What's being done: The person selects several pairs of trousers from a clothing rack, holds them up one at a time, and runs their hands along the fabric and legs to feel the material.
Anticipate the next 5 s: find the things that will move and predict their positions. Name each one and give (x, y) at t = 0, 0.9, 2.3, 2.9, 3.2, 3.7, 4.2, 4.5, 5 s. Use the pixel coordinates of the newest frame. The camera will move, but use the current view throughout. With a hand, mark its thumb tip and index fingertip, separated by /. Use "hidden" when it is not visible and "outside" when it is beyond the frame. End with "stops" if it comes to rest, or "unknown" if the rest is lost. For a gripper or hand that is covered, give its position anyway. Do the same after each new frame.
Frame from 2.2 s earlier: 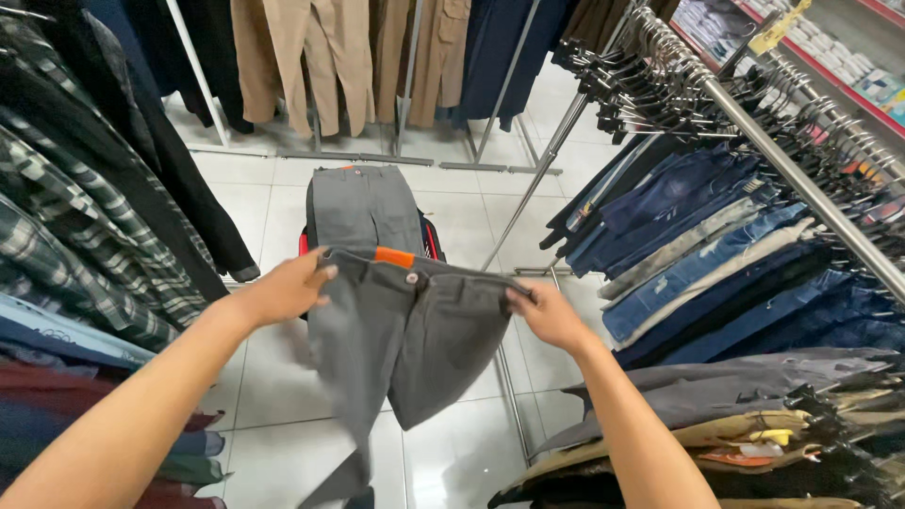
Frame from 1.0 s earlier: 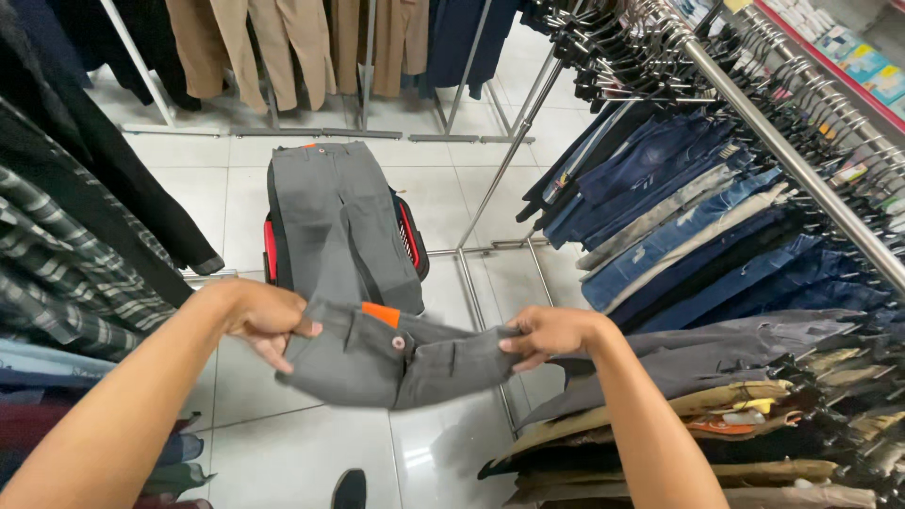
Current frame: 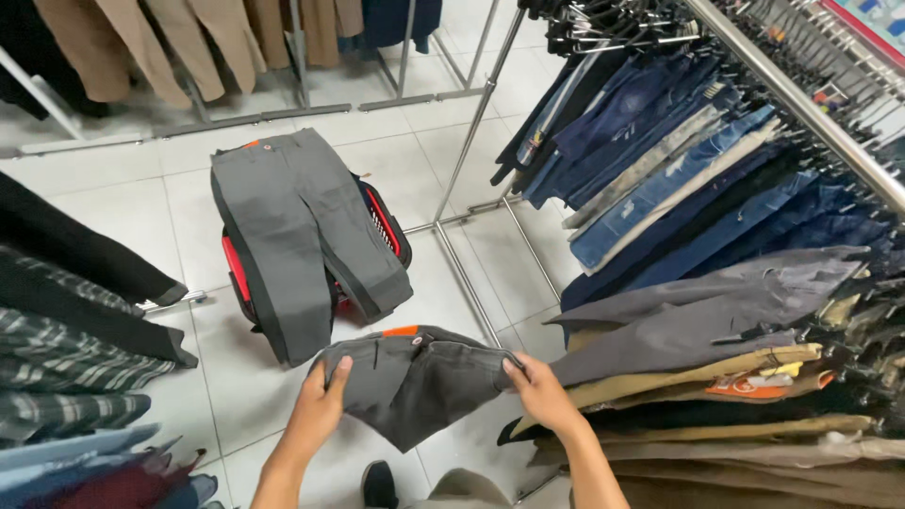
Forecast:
gray trousers with orange waist label: (413, 385) (492, 169) (553, 97) (510, 147) (459, 242) (435, 364) (425, 377) (404, 383) (418, 389)
black clip hanger with metal hook: hidden (629, 10) (667, 10) (612, 81) (545, 213) (479, 325) (471, 350) (471, 359) (460, 363)
left hand: (345, 353)/(349, 344) (488, 156)/(491, 152) (549, 75)/(553, 80) (500, 126)/(503, 125) (451, 222)/(452, 227) (423, 331)/(427, 338) (418, 356)/(425, 359) (431, 377)/(429, 339) (415, 375)/(421, 368)
right hand: (505, 356)/(492, 365) (576, 103)/(570, 93) (605, 10)/outside (547, 86)/(532, 73) (495, 198)/(484, 191) (463, 319)/(454, 305) (441, 353)/(434, 334) (436, 361)/(423, 334) (533, 356)/(530, 333)

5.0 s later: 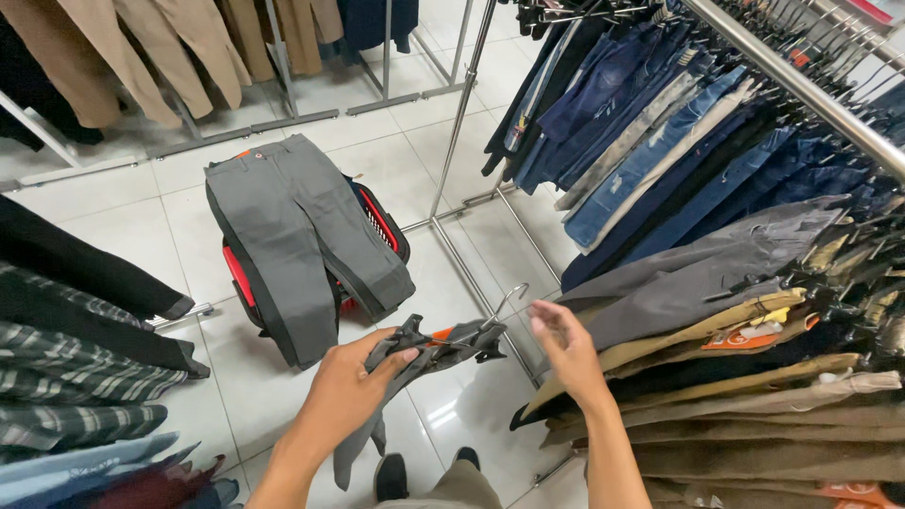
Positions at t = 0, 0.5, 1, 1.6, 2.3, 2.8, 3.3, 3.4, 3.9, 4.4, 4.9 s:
gray trousers with orange waist label: (417, 365) (404, 374) (398, 386) (394, 422) (414, 414) (410, 413) (415, 406) (417, 408) (425, 406) (430, 404) (427, 399)
black clip hanger with metal hook: (455, 336) (441, 340) (453, 340) (471, 360) (477, 357) (485, 358) (490, 364) (491, 364) (492, 369) (490, 366) (500, 369)
left hand: (413, 351)/(419, 346) (387, 355)/(388, 354) (412, 365)/(417, 365) (422, 405)/(406, 399) (407, 417)/(406, 396) (419, 425)/(430, 399) (406, 400)/(409, 376) (407, 403)/(414, 362) (408, 421)/(398, 403) (434, 408)/(435, 376) (420, 379)/(431, 364)
right hand: (528, 330)/(525, 310) (477, 352)/(487, 337) (458, 366)/(470, 312) (435, 379)/(430, 374) (445, 374)/(460, 380) (455, 385)/(466, 393) (465, 380)/(453, 374) (474, 382)/(454, 369) (476, 392)/(453, 380) (478, 385)/(454, 371) (457, 385)/(450, 345)

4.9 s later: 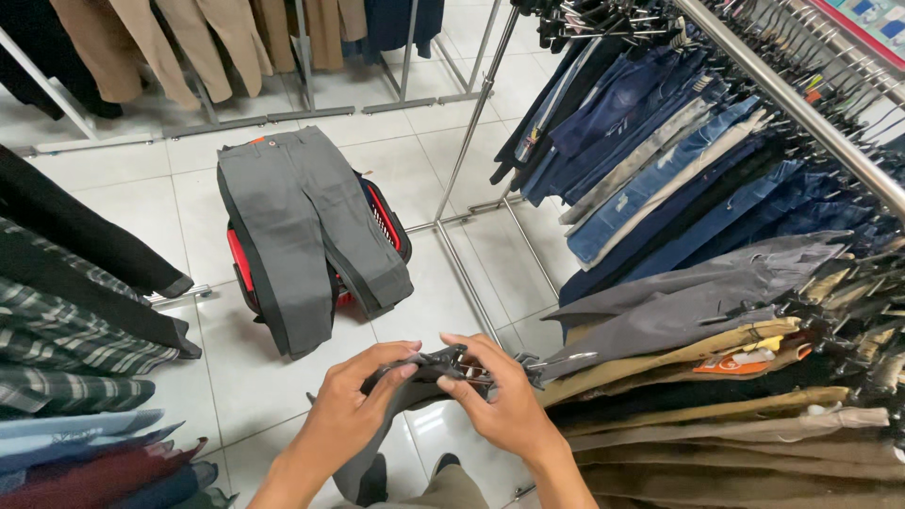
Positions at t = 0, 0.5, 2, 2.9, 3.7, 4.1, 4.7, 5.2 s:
gray trousers with orange waist label: (413, 390) (437, 376) (416, 382) (357, 382) (404, 392) (438, 408) (480, 407) (477, 401)
black clip hanger with metal hook: (488, 368) (474, 356) (473, 367) (384, 329) (396, 335) (414, 357) (402, 368) (396, 359)
left hand: (408, 370)/(419, 356) (425, 360)/(432, 362) (429, 375)/(438, 348) (282, 342)/(288, 317) (280, 323)/(275, 307) (471, 356)/(480, 336) (490, 355)/(489, 329) (491, 360)/(491, 337)
right hand: (444, 379)/(440, 340) (465, 359)/(454, 335) (440, 369)/(433, 333) (485, 345)/(492, 356) (480, 346)/(504, 378) (472, 367)/(478, 377) (538, 366)/(534, 376) (522, 358)/(518, 366)

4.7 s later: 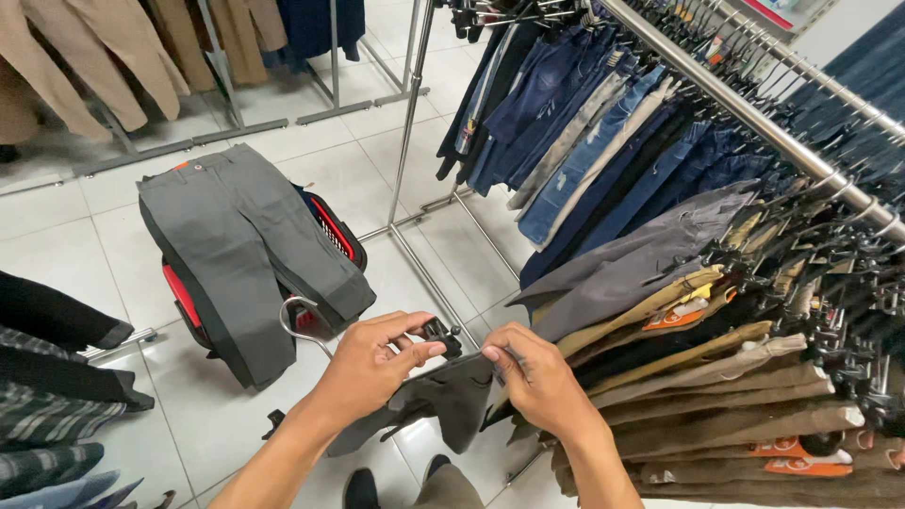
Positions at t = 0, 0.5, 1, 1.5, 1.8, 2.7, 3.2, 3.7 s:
gray trousers with orange waist label: (438, 399) (435, 392) (435, 394) (432, 384) (445, 388) (386, 355) (449, 272) (497, 154)
black clip hanger with metal hook: (353, 375) (346, 365) (362, 356) (404, 332) (432, 332) (460, 312) (484, 265) (506, 153)
left hand: (441, 346)/(438, 321) (443, 350)/(442, 328) (445, 354)/(444, 298) (349, 338)/(327, 289) (367, 364)/(360, 348) (383, 301)/(377, 293) (441, 192)/(439, 184) (501, 31)/(493, 37)
right hand: (489, 349)/(487, 359) (472, 343)/(471, 352) (467, 353)/(466, 329) (502, 344)/(501, 343) (535, 336)/(529, 333) (470, 305)/(473, 290) (525, 203)/(526, 191) (679, 95)/(713, 74)

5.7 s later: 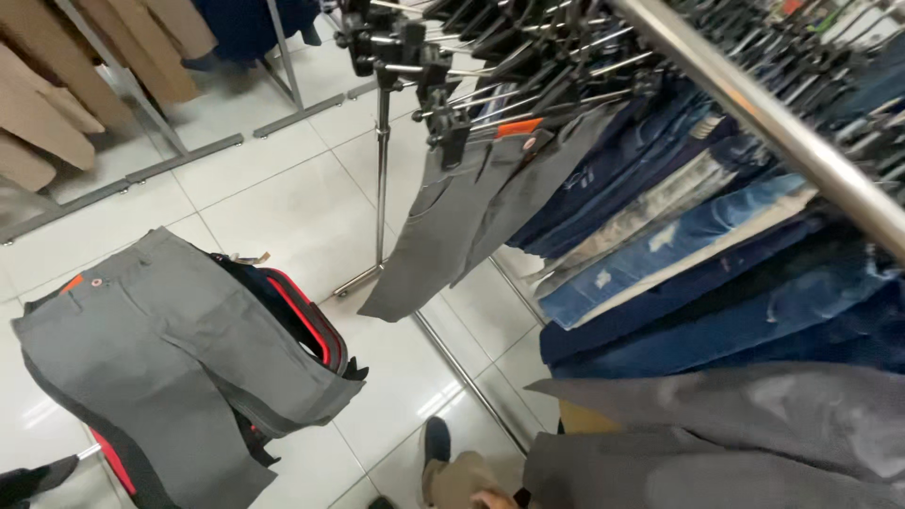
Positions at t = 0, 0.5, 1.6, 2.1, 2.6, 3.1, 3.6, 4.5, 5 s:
gray trousers with orange waist label: (467, 212) (467, 212) (407, 311) (416, 317) (403, 325) (416, 315) (416, 317) (427, 274) (430, 258)
left hand: (339, 482)/(334, 465) (365, 354)/(352, 335) (371, 373)/(369, 385) (385, 385)/(374, 395) (380, 395)/(374, 409) (387, 372)/(386, 380) (391, 386)/(383, 394) (388, 351)/(382, 352) (382, 331)/(382, 342)
right hand: outside/(470, 503) (435, 398)/(441, 393) (406, 369)/(418, 386) (400, 380)/(396, 394) (409, 385)/(404, 392) (422, 371)/(421, 388) (414, 375)/(417, 368) (436, 343)/(437, 335) (443, 334)/(438, 346)

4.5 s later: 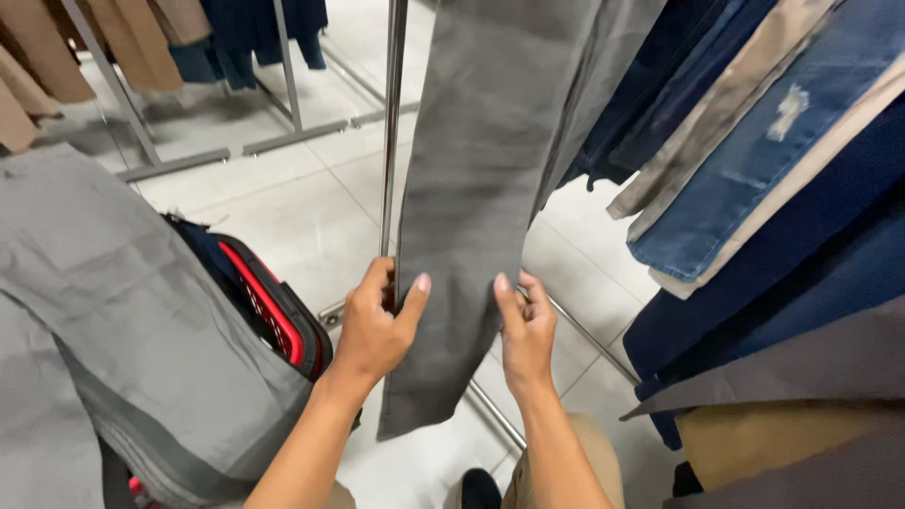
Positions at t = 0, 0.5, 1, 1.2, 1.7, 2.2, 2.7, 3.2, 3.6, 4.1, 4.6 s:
gray trousers with orange waist label: (481, 170) (484, 133) (497, 88) (487, 91) (486, 103) (496, 78) (503, 72) (506, 72) (521, 82) (509, 131) (501, 208)
left hand: (424, 280)/(411, 289) (412, 242)/(411, 272) (456, 166)/(437, 205) (415, 170)/(410, 202) (441, 149)/(420, 156) (425, 50)/(419, 102) outside outside (528, 75)/(492, 101) (419, 281)/(403, 310) (402, 390)/(399, 411)
right hand: (503, 285)/(503, 278) (523, 244)/(512, 279) (544, 178)/(517, 195) (545, 176)/(525, 195) (572, 147)/(570, 138) (614, 95)/(592, 137) (609, 29)/(579, 32) (663, 21)/(634, 36) (575, 73)/(571, 109) (455, 278)/(459, 295) (420, 394)/(414, 421)

